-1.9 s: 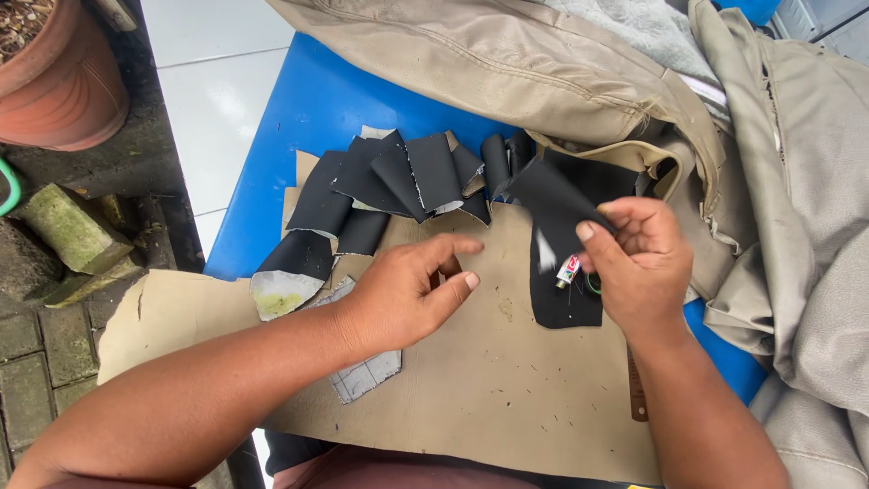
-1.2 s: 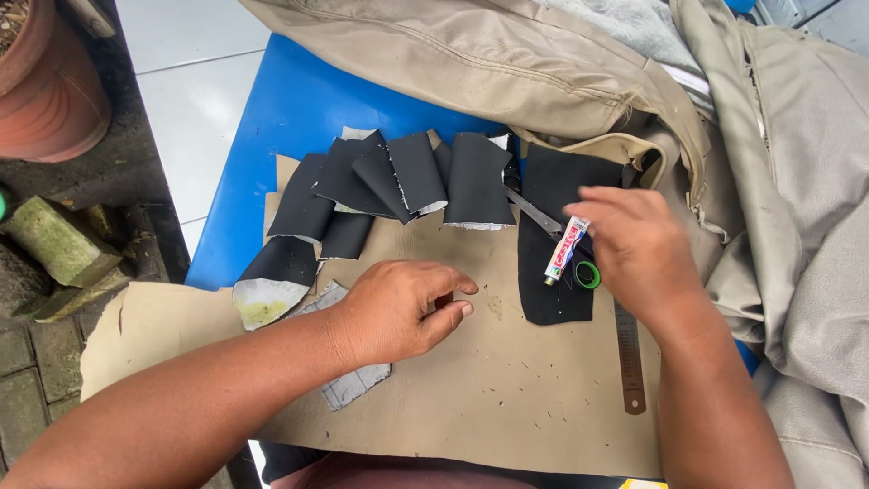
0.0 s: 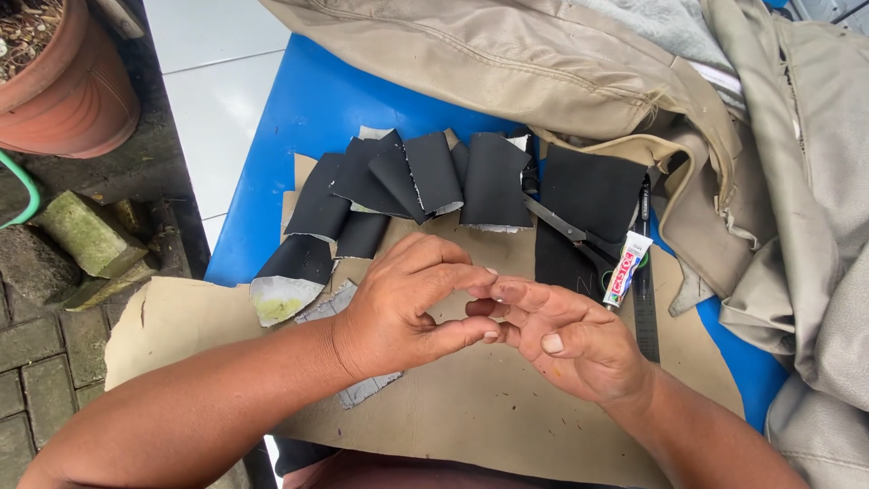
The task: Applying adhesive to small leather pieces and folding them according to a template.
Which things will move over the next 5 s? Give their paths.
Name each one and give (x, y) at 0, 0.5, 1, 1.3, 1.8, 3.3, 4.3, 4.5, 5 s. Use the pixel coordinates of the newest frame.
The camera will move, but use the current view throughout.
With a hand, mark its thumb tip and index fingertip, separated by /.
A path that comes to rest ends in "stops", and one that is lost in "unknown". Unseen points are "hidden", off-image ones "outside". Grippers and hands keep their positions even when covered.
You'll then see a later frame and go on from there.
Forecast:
black leather piece with grid backing: (584, 217) (584, 217) (584, 217) (584, 217) (584, 217) (528, 330) (536, 347) (531, 343) (492, 353)
white glue tube: (626, 269) (626, 269) (626, 269) (626, 269) (626, 269) (626, 269) (568, 264) (556, 261) (539, 260)
black and green scissors: (577, 236) (577, 236) (577, 236) (577, 236) (593, 257) (657, 296) stops
left hand: (498, 319)/(493, 280) (449, 261)/(434, 287) (473, 318)/(500, 328) (477, 328)/(515, 303) (491, 337)/(502, 321) (494, 395)/(516, 361) (495, 397)/(487, 404) (519, 402)/(491, 410) (492, 401)/(492, 332)
right hand: (549, 349)/(493, 289) (509, 402)/(466, 347) (449, 431)/(429, 382) (472, 407)/(472, 388) (590, 270)/(595, 249) (571, 372)/(562, 366) (548, 272)/(558, 253) (533, 271)/(542, 255) (521, 264)/(527, 251)

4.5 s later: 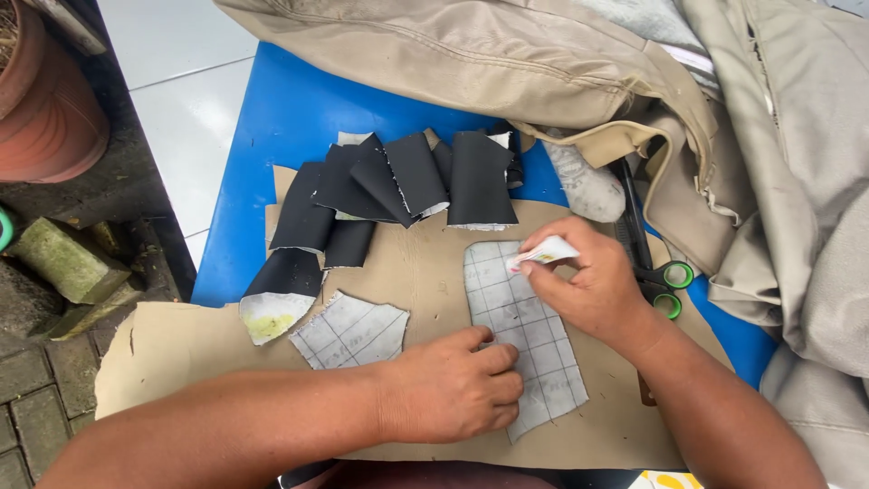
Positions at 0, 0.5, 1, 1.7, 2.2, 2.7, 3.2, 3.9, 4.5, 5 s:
black leather piece with grid backing: (525, 337) (489, 351) (488, 351) (488, 351) (488, 351) (500, 340) (503, 307) stops
white glue tube: (543, 253) (525, 252) (534, 254) (543, 260) (567, 264) (552, 272) (498, 367) (487, 390) (519, 397) (543, 407)
left hand: (518, 395)/(491, 406) (492, 396)/(486, 327) (488, 391)/(486, 327) (480, 386)/(484, 326) (448, 314)/(441, 306) (467, 394)/(466, 396) (449, 360)/(474, 326) (446, 367)/(476, 324) stops
right hand: (522, 264)/(530, 247) (509, 257)/(515, 245) (523, 261)/(522, 251) (533, 274)/(529, 262) (571, 294)/(547, 246) (552, 295)/(542, 231) (490, 383)/(477, 360) (483, 399)/(474, 392) (524, 405)/(512, 398) (555, 403)/(554, 400)

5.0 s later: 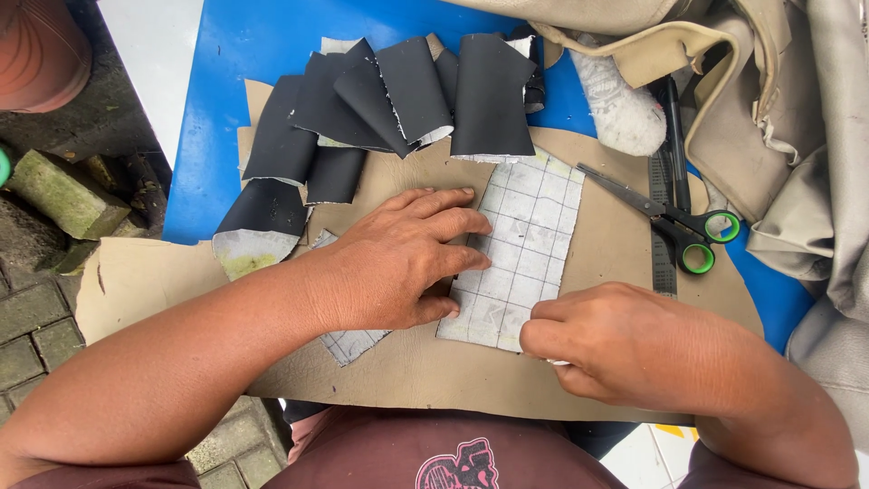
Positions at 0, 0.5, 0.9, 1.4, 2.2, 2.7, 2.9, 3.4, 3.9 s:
black leather piece with grid backing: (516, 251) (516, 251) (526, 253) (508, 278) (492, 265) (493, 265) (495, 261) (481, 261) (521, 254)
white glue tube: (557, 361) (602, 292) (610, 217) stops
left hand: (452, 315)/(485, 263) (428, 315)/(484, 302) (465, 313)/(465, 312) (463, 268)/(457, 255) (466, 219)/(443, 231) (468, 217)/(502, 191) (459, 226)/(476, 210) (438, 214)/(454, 201) (477, 261)/(486, 176)
right hand: (566, 353)/(566, 350) (590, 325)/(564, 282) (603, 231)/(610, 159) (570, 331)/(560, 265) (549, 257)/(554, 256) (546, 252)/(528, 233) (554, 248)/(536, 248) (490, 340)/(496, 257) (560, 234)/(526, 200)

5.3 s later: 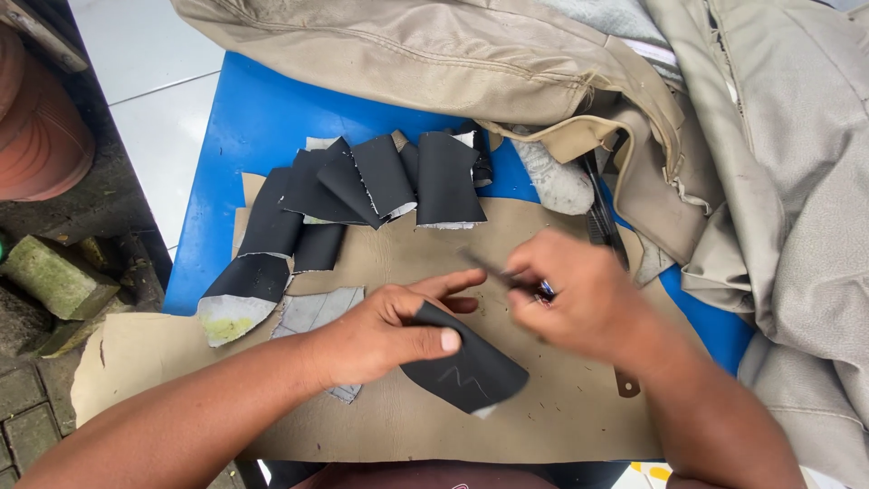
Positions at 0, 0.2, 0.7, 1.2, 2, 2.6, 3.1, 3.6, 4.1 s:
black leather piece with grid backing: (464, 364) (462, 331) (425, 281) (377, 235) (403, 250) (394, 265) (393, 286) (392, 269) (395, 296)
black and green scissors: (519, 283) (442, 280) (496, 258) (521, 255) (469, 269) (464, 286) (461, 320) (464, 308) (465, 330)
left hand: (460, 345)/(471, 337) (453, 302)/(467, 283) (410, 251)/(425, 234) (348, 198)/(363, 188) (397, 240)/(406, 230) (413, 264)/(404, 255) (417, 296)/(400, 291) (422, 297)/(430, 266) (434, 322)/(429, 304)
right hand: (511, 292)/(505, 276) (462, 311)/(458, 287) (505, 277)/(514, 257) (578, 321)/(544, 307) (555, 314)/(503, 335) (553, 342)/(488, 344) (550, 384)/(494, 384) (538, 357)/(500, 363) (541, 392)/(498, 384)

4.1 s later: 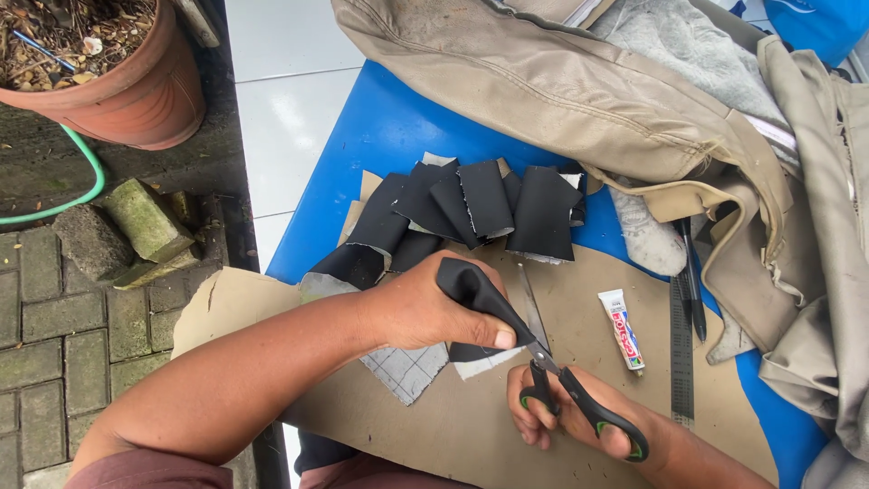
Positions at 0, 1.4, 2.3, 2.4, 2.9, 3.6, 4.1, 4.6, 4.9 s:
black leather piece with grid backing: (478, 307) (496, 317) (493, 335) (492, 338) (502, 322) (510, 365) (510, 360) (512, 343) (509, 364)
black and green scissors: (542, 356) (560, 354) (538, 379) (542, 379) (557, 353) (559, 383) (547, 367) (556, 342) (548, 348)
left hand: (512, 341)/(507, 322) (506, 306)/(511, 298) (505, 366)/(513, 346) (507, 373)/(510, 348) (500, 309)/(515, 299) (515, 359)/(520, 352) (511, 354)/(515, 347) (513, 331)/(529, 315) (518, 333)/(518, 332)
right hand: (624, 433)/(557, 417) (650, 424)/(574, 412) (607, 456)/(567, 426) (618, 448)/(559, 427) (619, 422)/(574, 408) (627, 456)/(556, 429) (607, 437)/(579, 424) (601, 413)/(572, 409) (616, 427)/(563, 405)

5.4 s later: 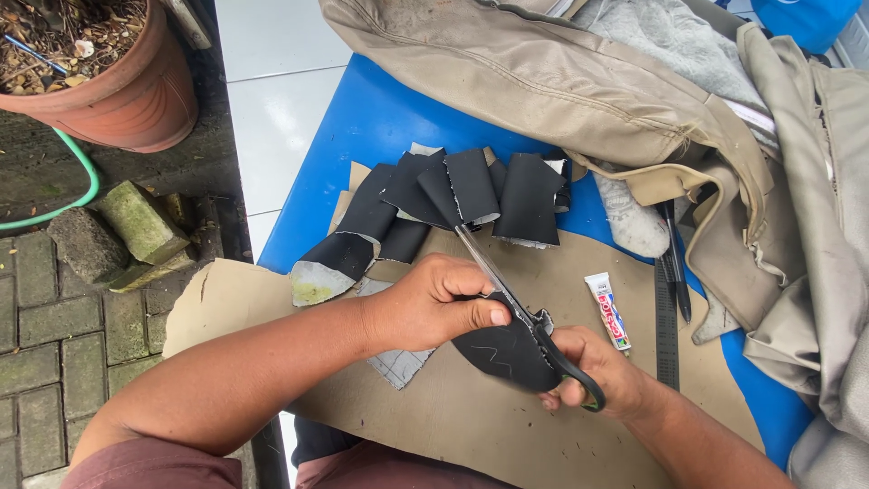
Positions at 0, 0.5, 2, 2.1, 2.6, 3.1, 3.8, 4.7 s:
black leather piece with grid backing: (502, 348) (528, 333) (538, 335) (526, 344) (518, 346) (526, 303) (521, 294) (521, 294)
grid-backed black leather half: hidden hidden (641, 317) (628, 327) (478, 390) stops
white glue tube: (608, 311) (608, 311) (608, 311) (608, 311) (608, 311) (619, 290) (520, 338) (556, 322)
black and green scissors: (532, 326) (630, 226) (622, 229) stops
left hand: (507, 315)/(499, 318) (510, 344)/(520, 359) (492, 322)/(532, 247) (500, 339)/(540, 269) (503, 332)/(533, 274) (491, 304)/(519, 252) (485, 331)/(484, 318) (482, 330)/(488, 312)
right hand: (571, 396)/(550, 393) (638, 281)/(675, 269) (639, 325)/(634, 310) (670, 317)/(672, 294) (582, 300)/(581, 278) (620, 303)/(604, 265) (505, 343)/(505, 327) (550, 331)/(547, 313)

